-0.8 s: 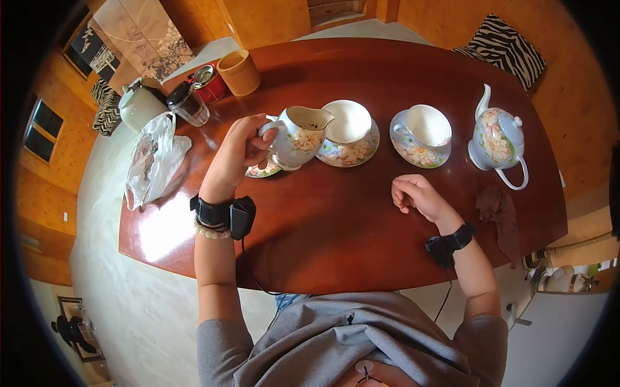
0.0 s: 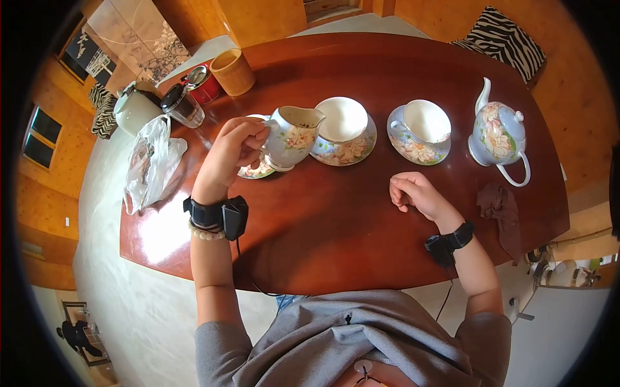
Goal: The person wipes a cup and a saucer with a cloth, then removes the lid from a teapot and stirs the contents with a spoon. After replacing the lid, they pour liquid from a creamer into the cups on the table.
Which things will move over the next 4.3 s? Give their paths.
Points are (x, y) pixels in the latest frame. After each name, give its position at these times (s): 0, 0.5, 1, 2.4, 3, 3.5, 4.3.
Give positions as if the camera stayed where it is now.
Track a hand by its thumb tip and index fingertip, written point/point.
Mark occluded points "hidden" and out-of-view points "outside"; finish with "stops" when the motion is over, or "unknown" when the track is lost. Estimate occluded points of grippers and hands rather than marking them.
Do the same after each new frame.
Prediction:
floral porcelain creamer: (291, 136) (291, 137) (293, 138) (412, 117) (410, 119) (415, 120) (416, 122)
left hand: (257, 124)/(255, 139) (256, 119)/(253, 136) (262, 120)/(257, 136) (382, 94)/(368, 112) (390, 93)/(371, 105) (396, 90)/(377, 103) (398, 89)/(379, 103)

